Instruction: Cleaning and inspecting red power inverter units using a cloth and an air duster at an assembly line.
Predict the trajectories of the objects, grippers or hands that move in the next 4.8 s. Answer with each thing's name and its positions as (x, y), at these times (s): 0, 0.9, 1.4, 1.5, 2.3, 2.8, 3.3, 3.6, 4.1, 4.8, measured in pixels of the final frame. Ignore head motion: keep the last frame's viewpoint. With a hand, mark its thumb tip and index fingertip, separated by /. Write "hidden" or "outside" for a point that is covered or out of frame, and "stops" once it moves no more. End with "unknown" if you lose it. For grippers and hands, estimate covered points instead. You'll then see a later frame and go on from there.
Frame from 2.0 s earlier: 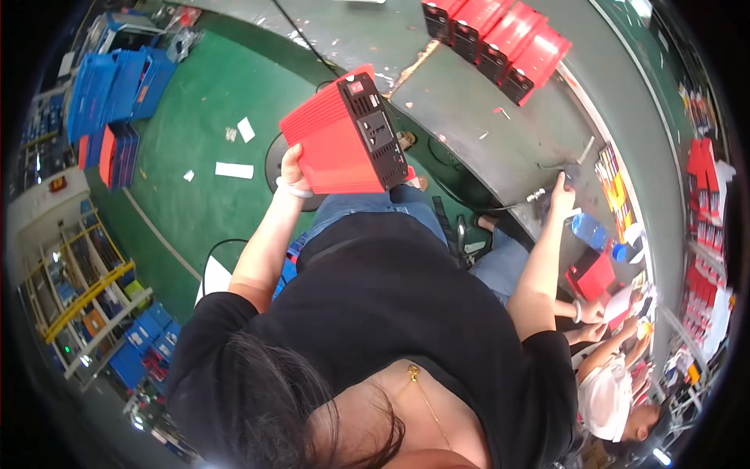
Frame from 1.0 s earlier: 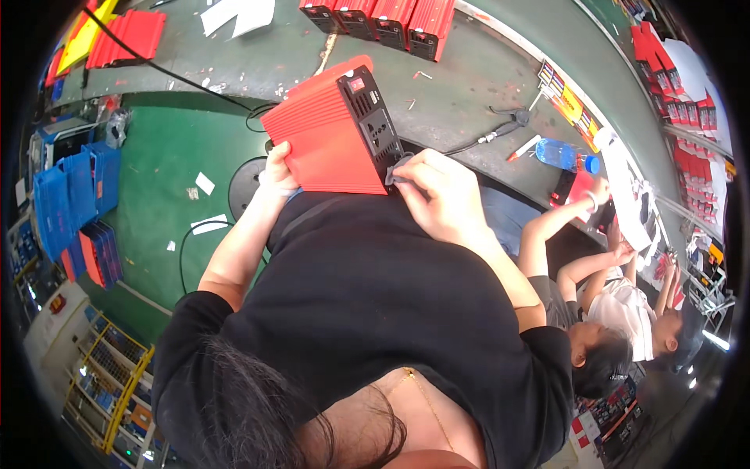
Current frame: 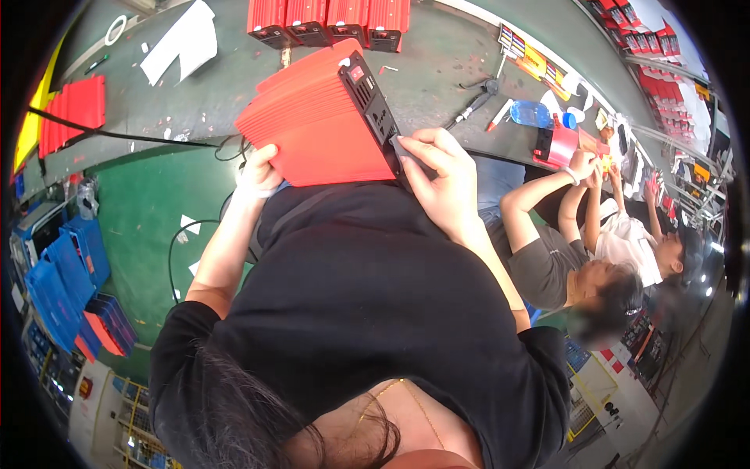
red power inverter: (320, 120) (314, 120) (312, 119) (316, 123) (356, 127) (369, 139) (363, 135) (364, 134) (363, 135) (359, 147)
dark gray cloth: (404, 155) (393, 166) (390, 166) (394, 194) (431, 93) (356, 39) (402, 64) (376, 82) (493, 84) (499, 154)
left hand: (269, 151)/(286, 123) (262, 154)/(279, 123) (261, 150)/(277, 118) (263, 153)/(279, 118) (309, 152)/(316, 94) (335, 154)/(340, 107) (316, 163)/(316, 117) (320, 156)/(328, 104) (300, 176)/(320, 108) (303, 187)/(314, 130)
right hand: (405, 159)/(404, 142) (397, 174)/(396, 158) (396, 176)/(395, 163) (402, 202)/(398, 194) (439, 95)/(438, 82) (353, 34)/(353, 19) (414, 64)/(404, 43) (390, 92)/(375, 73) (506, 101)/(499, 81) (519, 151)/(513, 141)

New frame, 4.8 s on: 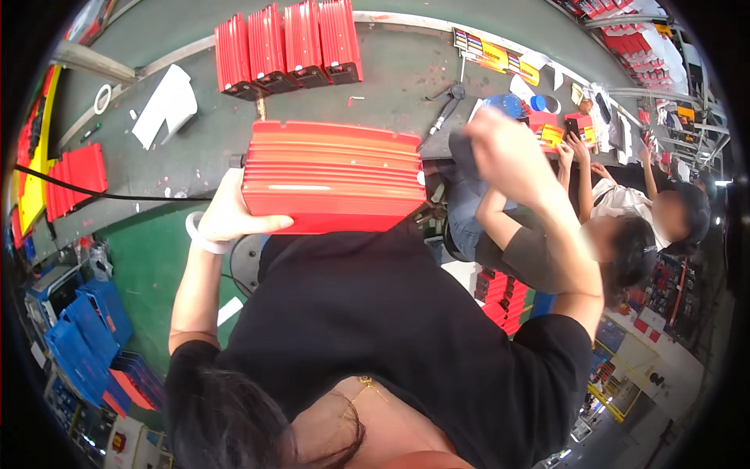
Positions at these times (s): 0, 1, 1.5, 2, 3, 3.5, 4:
red power inverter: (333, 177) (382, 170) (306, 72) (315, 147) (317, 189) (309, 180) (302, 181)
dark gray cloth: (464, 152) (324, 124) (358, 152) (395, 149) (356, 144) (365, 156) (411, 177)
left hand: (290, 222)/(291, 170) (350, 206)/(326, 143) (255, 110)/(269, 89) (251, 167)/(255, 121) (263, 196)/(287, 173) (261, 199)/(276, 175) (245, 210)/(265, 174)
right hand: (481, 144)/(474, 137) (364, 73)/(332, 66) (358, 110)/(362, 83) (358, 165)/(368, 114) (367, 136)/(346, 114) (393, 186)/(379, 170) (424, 178)/(419, 163)

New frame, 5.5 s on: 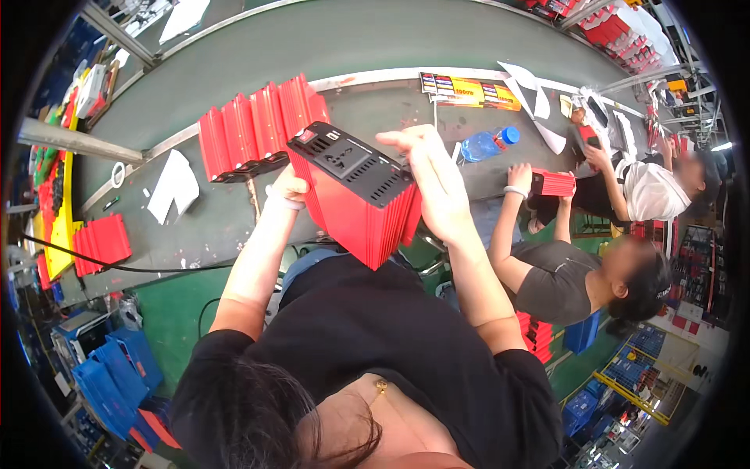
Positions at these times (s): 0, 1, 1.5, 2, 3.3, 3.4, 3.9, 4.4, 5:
red power inverter: (355, 193) (389, 187) (427, 212) (450, 224) (488, 140) stops
red power inverter: (305, 103) (305, 103) (305, 103) (305, 103) (305, 103) (305, 103) (303, 111) (316, 214) (283, 238)
dark gray cloth: hidden (412, 250) (427, 271) hidden hidden hidden hidden hidden (352, 158)
blue plastic water bottle: (487, 144) (487, 144) (487, 144) (486, 127) (377, 93) stops
left hand: (296, 188)/(325, 135) (361, 131)/(368, 150) (417, 142)/(405, 137) (485, 146)/(481, 113) (386, 165)/(363, 133) (372, 182)/(349, 154) (289, 202)/(276, 185) (292, 209)/(286, 141) (272, 238)/(275, 205)
right hand: (418, 150)/(391, 139) (433, 185)/(408, 187) (454, 227)/(430, 225) (474, 243)/(453, 241) (500, 164)/(495, 166) (482, 159)/(480, 159) (313, 115)/(324, 120) (352, 186)/(360, 193) (353, 150)/(343, 124)

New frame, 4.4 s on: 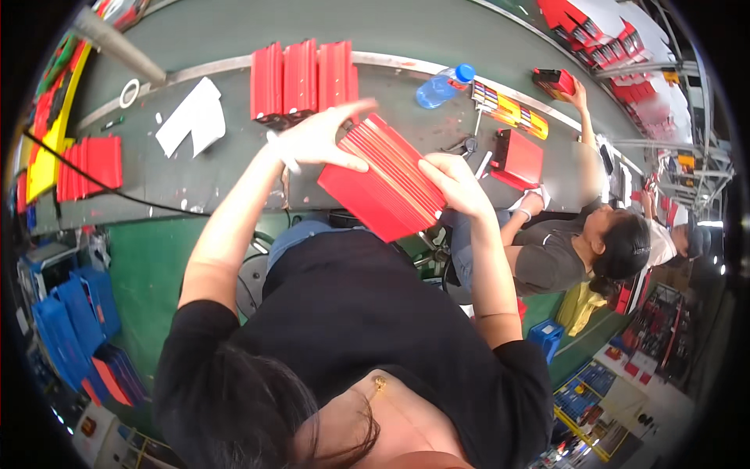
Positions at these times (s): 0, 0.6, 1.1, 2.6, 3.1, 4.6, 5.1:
red power inverter: (384, 178) (350, 192) (339, 193) (307, 201) (315, 213) (314, 251) (263, 257)
dark gray cloth: hidden (435, 137) (348, 122) (322, 151) (266, 163) hidden (400, 253)
black air duster gun: (465, 148) (465, 148) (465, 148) (465, 148) (465, 148) (471, 142) (412, 199)
left hand: (361, 166)/(368, 100) (334, 189)/(339, 157) (326, 192)/(329, 157) (302, 231)/(294, 176) (304, 237)/(301, 178) (301, 263)/(282, 238) (258, 269)/(242, 251)
right hand: (421, 162)/(420, 171) (440, 131)/(436, 105) (332, 121)/(333, 108) (351, 194)/(331, 181) (330, 174)/(306, 167) (456, 148)/(466, 160) (394, 245)/(388, 234)

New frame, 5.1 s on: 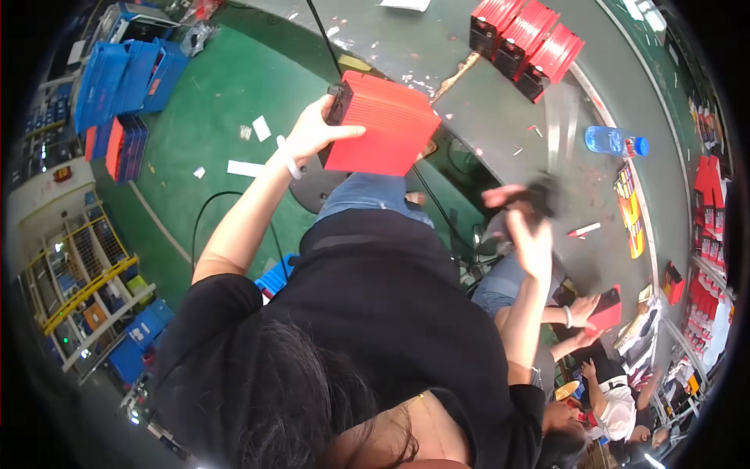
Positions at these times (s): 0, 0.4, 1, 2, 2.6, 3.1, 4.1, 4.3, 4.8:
red power inverter: (379, 124) (336, 131) (329, 141) (369, 158) (358, 155) (350, 162) (349, 164) (343, 163) (402, 157)
dark gray cloth: (502, 229) hidden hidden hidden hidden hidden hidden (500, 225) (542, 188)
black air duster gun: (540, 197) (391, 185) (375, 181) (430, 201) (431, 208) (422, 201) (418, 225) (526, 179) (563, 164)
left hand: (364, 130)/(359, 106) (323, 137)/(312, 116) (315, 149)/(304, 125) (362, 155)/(353, 141) (334, 140)/(335, 148) (326, 148)/(328, 158) (327, 152)/(334, 154) (316, 159)/(328, 159) (348, 153)/(366, 137)
right hand: (505, 217)/(504, 204) (405, 205)/(422, 206) (386, 200)/(403, 198) (419, 224)/(427, 229) (427, 229)/(436, 232) (416, 220)/(424, 225) (422, 238)/(426, 240) (513, 194)/(497, 196) (552, 186)/(558, 176)

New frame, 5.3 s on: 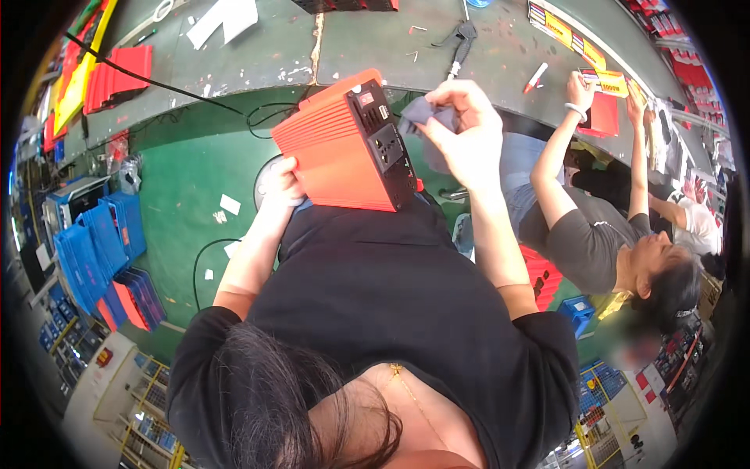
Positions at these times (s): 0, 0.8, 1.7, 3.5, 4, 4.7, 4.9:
red power inverter: (346, 147) (360, 132) (392, 87) (403, 75) (412, 79) (382, 81) (415, 57)
dark gray cloth: (424, 120) (399, 213) (454, 103) (509, 72) (522, 67) (377, 65) (518, 8)
left hand: (285, 163)/(310, 140) (312, 140)/(333, 129) (355, 86)/(363, 92) (350, 98)/(363, 39) (361, 103)/(373, 47) (376, 102)/(389, 49) (388, 88)/(393, 38)
right hand: (419, 119)/(424, 104) (419, 196)/(423, 190) (447, 120)/(449, 109) (513, 83)/(518, 71) (536, 92)/(532, 79) (416, 69)/(409, 54) outside

